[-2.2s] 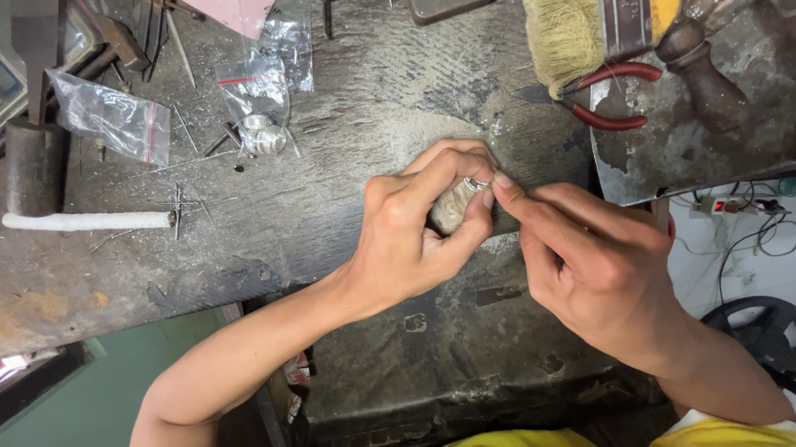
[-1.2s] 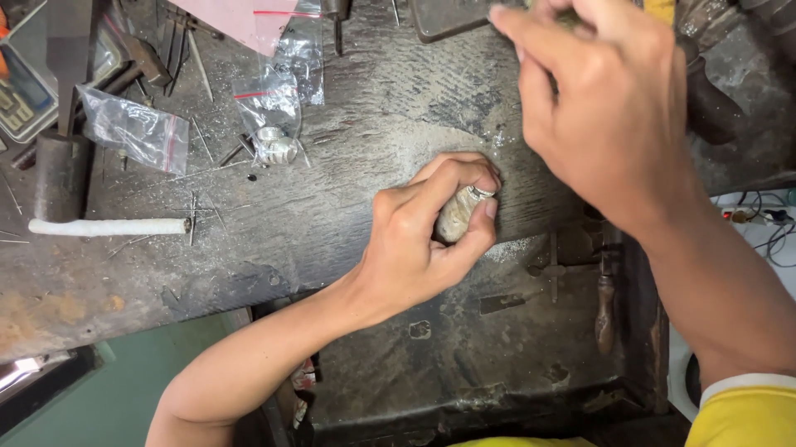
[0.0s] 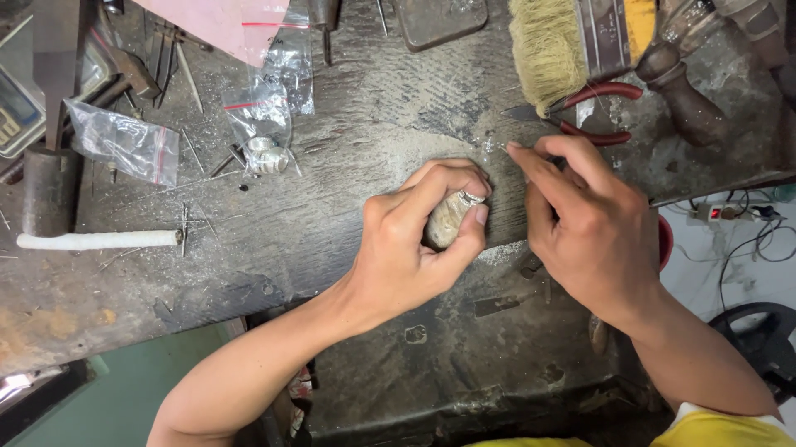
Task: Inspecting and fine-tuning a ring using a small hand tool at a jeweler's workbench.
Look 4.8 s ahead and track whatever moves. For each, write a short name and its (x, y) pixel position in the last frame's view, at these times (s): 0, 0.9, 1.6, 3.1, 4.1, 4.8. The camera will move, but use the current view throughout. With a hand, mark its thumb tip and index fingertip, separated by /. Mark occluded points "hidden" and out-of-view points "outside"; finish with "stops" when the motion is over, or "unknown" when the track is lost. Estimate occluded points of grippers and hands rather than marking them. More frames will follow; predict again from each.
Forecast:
small thin metal hand tool: (502, 147) (497, 143) (500, 143) (490, 200) (485, 199) (483, 199)
right hand: (540, 176)/(515, 148) (523, 160)/(510, 134) (530, 163)/(517, 141) (533, 205)/(504, 197) (529, 201)/(495, 195) (516, 212)/(491, 197)

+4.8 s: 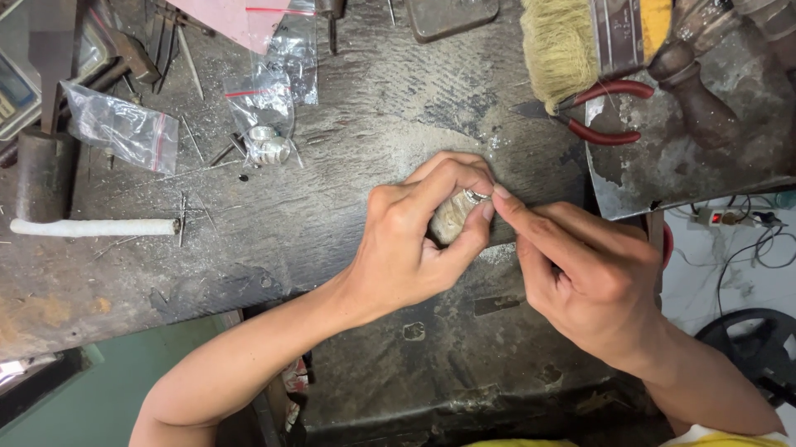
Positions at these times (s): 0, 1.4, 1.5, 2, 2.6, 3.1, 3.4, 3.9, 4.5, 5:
small thin metal hand tool: (489, 196) (482, 2) outside (490, 69) (503, 141) (502, 138) (525, 161) (495, 196) stops
right hand: (522, 211)/(498, 194) (523, 18)/outside (522, 14)/outside (544, 84)/(514, 53) (538, 161)/(515, 132) (535, 158)/(517, 130) (558, 179)/(541, 162) (538, 210)/(510, 195) stops

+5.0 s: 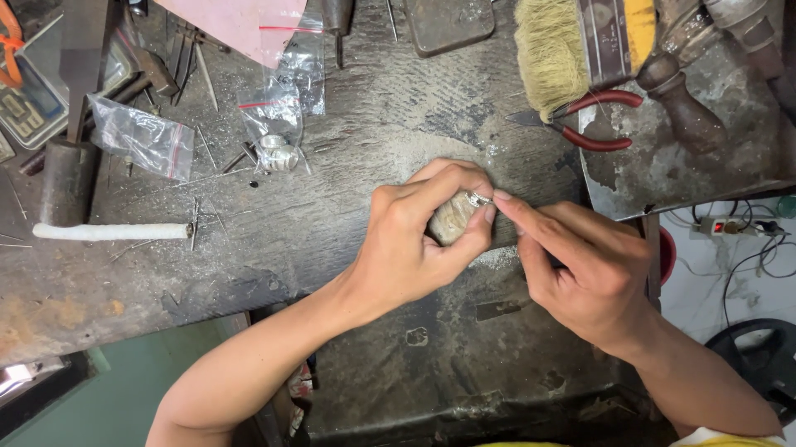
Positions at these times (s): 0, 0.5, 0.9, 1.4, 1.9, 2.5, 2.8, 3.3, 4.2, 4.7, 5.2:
silver ring: (479, 199) (479, 197) (479, 197) (478, 197) (478, 200) (479, 200) (477, 200) (475, 198) (462, 176) stops
small thin metal hand tool: (490, 200) (490, 199) (490, 199) (490, 198) (489, 202) hidden hidden hidden (496, 162) (500, 166) (494, 168)
left hand: (485, 208)/(485, 196) (482, 208)/(486, 197) (482, 207)/(485, 197) (480, 209)/(486, 196) (482, 207)/(487, 201) (485, 210)/(486, 198) (482, 209)/(484, 200) (482, 210)/(483, 197) (470, 185)/(465, 166) stops
right hand: (535, 210)/(502, 197) (537, 207)/(501, 195) (536, 206)/(502, 195) (531, 208)/(499, 196) (527, 226)/(496, 199) (557, 162)/(525, 140) (529, 26)/(489, 7) (522, 11)/outside (537, 184)/(506, 160) (539, 184)/(510, 165) (535, 186)/(506, 168)

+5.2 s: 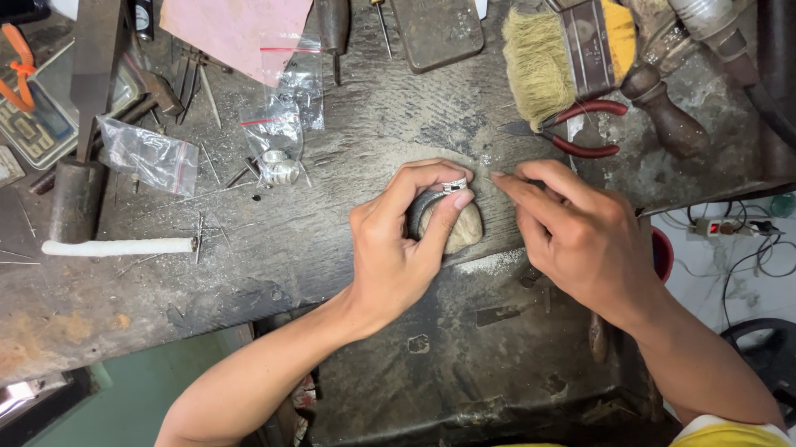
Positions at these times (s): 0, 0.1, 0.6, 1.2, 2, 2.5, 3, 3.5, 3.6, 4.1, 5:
silver ring: (455, 185) (456, 186) (457, 185) (460, 188) (477, 205) stops
small thin metal hand tool: (488, 178) (490, 179) (492, 177) (497, 174) (499, 209) (493, 212) stops
left hand: (464, 193)/(459, 177) (464, 193)/(459, 177) (466, 195)/(461, 178) (470, 197)/(467, 178) (481, 218)/(488, 203) stops
right hand: (528, 194)/(499, 177) (526, 193)/(500, 178) (528, 192)/(500, 175) (529, 189)/(508, 171) (542, 216)/(515, 204) (530, 216)/(506, 202) (525, 215)/(500, 204) stops

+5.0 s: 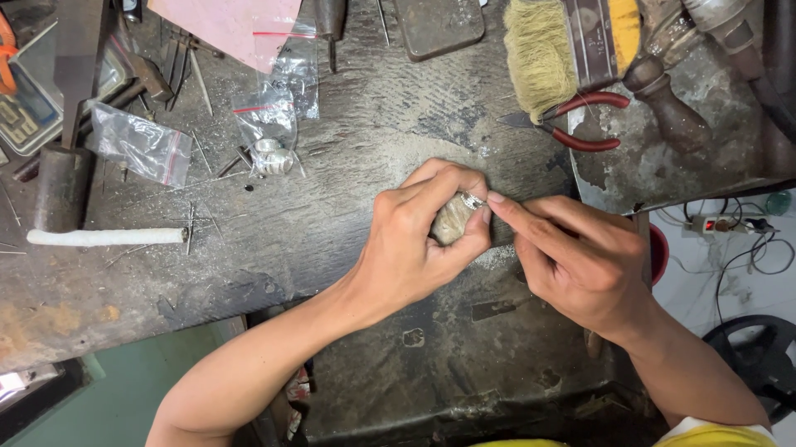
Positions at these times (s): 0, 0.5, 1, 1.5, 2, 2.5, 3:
right hand: (527, 208)/(497, 199) (521, 209)/(496, 197) (521, 208)/(493, 199) (520, 209)/(493, 201) (536, 205)/(503, 194) (522, 212)/(492, 198) (525, 227)/(493, 201)

